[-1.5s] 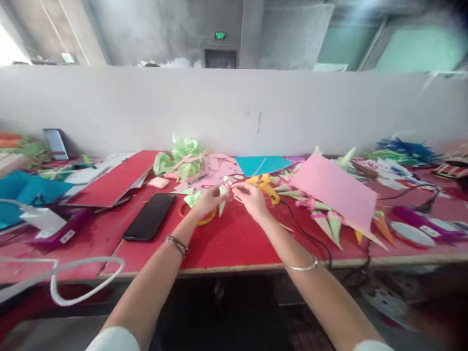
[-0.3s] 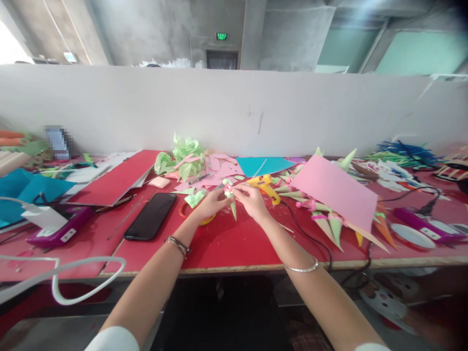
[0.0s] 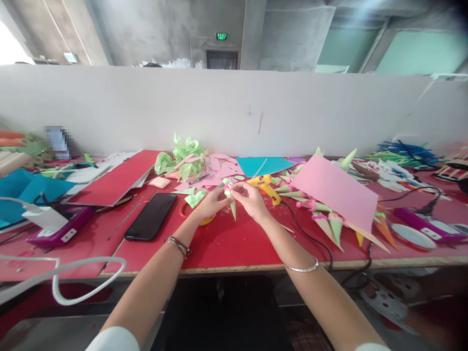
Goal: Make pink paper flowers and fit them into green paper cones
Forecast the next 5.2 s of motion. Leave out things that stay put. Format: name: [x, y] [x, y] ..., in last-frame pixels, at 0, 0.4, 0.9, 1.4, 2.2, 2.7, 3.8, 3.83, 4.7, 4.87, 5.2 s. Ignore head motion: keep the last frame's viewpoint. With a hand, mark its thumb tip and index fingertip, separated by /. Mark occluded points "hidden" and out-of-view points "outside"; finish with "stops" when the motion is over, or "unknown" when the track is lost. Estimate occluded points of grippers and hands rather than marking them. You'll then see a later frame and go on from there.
light green clay lump: [195, 198] [195, 198] [195, 198] [204, 197] [218, 195] [224, 197] hidden hidden [192, 196] stops
left hand: [237, 200]/[237, 192] [236, 199]/[238, 191] [235, 200]/[238, 191] [212, 194]/[204, 184] [229, 200]/[228, 185] [232, 201]/[232, 181] [216, 189]/[217, 183] [214, 189]/[215, 183] [226, 215]/[227, 205] [227, 213]/[227, 203] [229, 208]/[228, 200]
right hand: [232, 191]/[231, 190] [233, 189]/[232, 189] [230, 194]/[230, 188] [229, 200]/[234, 200] [230, 194]/[225, 193] [230, 194]/[230, 197] [235, 188]/[233, 190] [235, 188]/[232, 189] [231, 191]/[233, 194] [232, 189]/[233, 192] [232, 190]/[234, 196]

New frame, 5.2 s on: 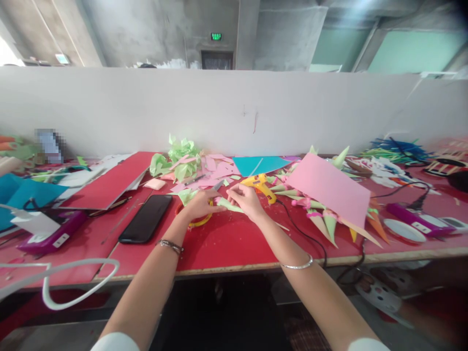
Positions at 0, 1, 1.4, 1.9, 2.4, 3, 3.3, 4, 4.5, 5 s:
green paper cone with pink flower: [228, 205] [225, 197] [222, 201] [223, 203] [225, 208] [225, 206] [225, 206] [225, 204] [227, 207] [227, 215]
left hand: [226, 208]/[224, 200] [221, 190]/[219, 177] [223, 195]/[215, 175] [225, 198]/[216, 175] [230, 206]/[219, 176] [228, 201]/[219, 175] [228, 201]/[220, 175] [229, 200]/[221, 174] [229, 203]/[225, 179] [223, 197]/[220, 190]
right hand: [227, 190]/[230, 196] [231, 188]/[230, 184] [233, 187]/[233, 186] [232, 186]/[230, 188] [223, 196]/[222, 195] [226, 193]/[225, 193] [226, 192]/[224, 193] [227, 189]/[225, 187] [228, 187]/[227, 190] [227, 195]/[233, 198]

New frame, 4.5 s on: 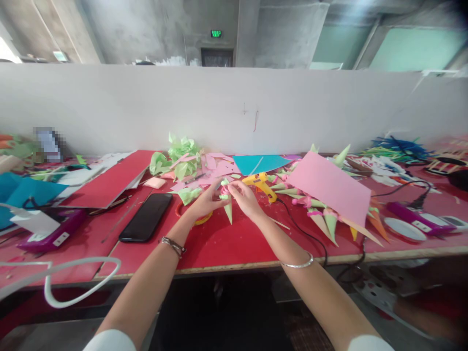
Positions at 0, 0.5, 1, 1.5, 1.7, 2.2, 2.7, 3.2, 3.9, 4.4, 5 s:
green paper cone with pink flower: [227, 206] [227, 213] [227, 213] [227, 213] [227, 213] [227, 213] [227, 213] [227, 213] [230, 217] [218, 200] [222, 199]
light green clay lump: [188, 196] [188, 196] [200, 190] [217, 194] [220, 194] [220, 197] [221, 198] [208, 197] [193, 195] stops
left hand: [229, 201]/[225, 177] [223, 196]/[220, 188] [206, 191]/[200, 178] [220, 199]/[221, 185] [221, 199]/[224, 185] [222, 202]/[227, 188] [225, 202]/[229, 187] [206, 195]/[205, 178] [232, 209]/[227, 196] [225, 199]/[223, 196] [226, 186]/[228, 189]
right hand: [228, 186]/[227, 189] [227, 193]/[233, 197] [229, 191]/[229, 193] [223, 195]/[219, 191] [225, 194]/[220, 189] [225, 197]/[223, 196] [225, 195]/[224, 196] [231, 186]/[228, 183] [230, 186]/[232, 189] [232, 185]/[229, 188] [233, 185]/[229, 182]

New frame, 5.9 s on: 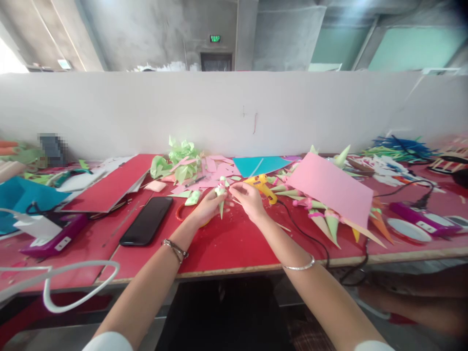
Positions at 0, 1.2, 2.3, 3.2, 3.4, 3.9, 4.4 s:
green paper cone with pink flower: [222, 200] [226, 202] [229, 216] stops
light green clay lump: [193, 198] [193, 198] [198, 194] [220, 201] [221, 201] [206, 192] [191, 199]
left hand: [230, 194]/[229, 193] [234, 203]/[232, 193] [205, 196]/[196, 196] [223, 203]/[222, 192] [226, 204]/[224, 192] [208, 194]/[203, 182] [227, 200]/[231, 185]
right hand: [230, 189]/[231, 189] [229, 191]/[228, 192] [221, 211]/[227, 206] [224, 200]/[222, 198] [226, 199]/[224, 199] [234, 185]/[229, 188] [229, 191]/[228, 195]

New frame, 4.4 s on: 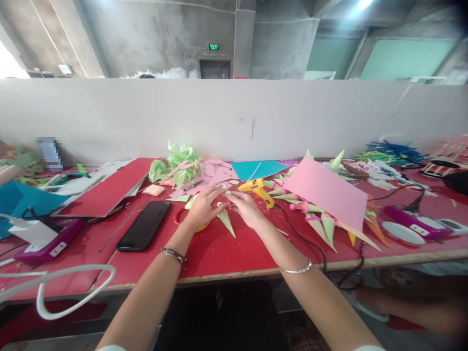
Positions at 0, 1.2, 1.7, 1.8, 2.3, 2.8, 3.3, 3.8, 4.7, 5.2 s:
left hand: [224, 204]/[229, 189] [217, 193]/[220, 193] [218, 194]/[220, 197] [217, 192]/[221, 192] [223, 199]/[223, 184] [226, 201]/[226, 202] [221, 197]/[225, 203] [216, 191]/[221, 198] [231, 215]/[223, 206] [230, 220]/[228, 204]
right hand: [226, 195]/[226, 199] [224, 196]/[222, 203] [226, 196]/[222, 202] [226, 196]/[222, 201] [223, 201]/[215, 197] [223, 200]/[222, 199] [225, 197]/[221, 197] [227, 194]/[223, 194] stops

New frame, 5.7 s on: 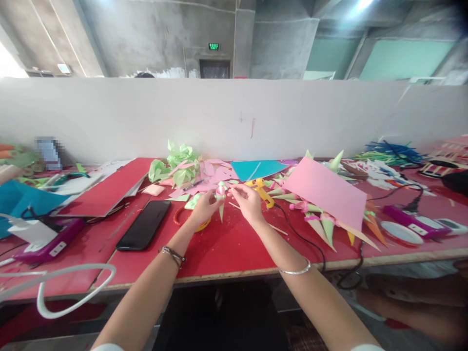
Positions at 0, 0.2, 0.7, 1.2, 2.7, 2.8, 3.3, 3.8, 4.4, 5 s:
left hand: [225, 199]/[224, 193] [228, 199]/[228, 191] [230, 201]/[229, 194] [229, 203]/[228, 197] [226, 205]/[228, 199] [224, 205]/[228, 200] [224, 205]/[226, 200] [221, 194]/[223, 194] [220, 192]/[225, 193] [204, 195]/[196, 187]
right hand: [232, 190]/[230, 188] [230, 192]/[228, 190] [224, 196]/[222, 196] [225, 196]/[224, 195] [227, 193]/[225, 192] [226, 194]/[225, 193] [225, 196]/[226, 193] [226, 194]/[231, 195] [217, 205]/[227, 213] [220, 211]/[230, 224]

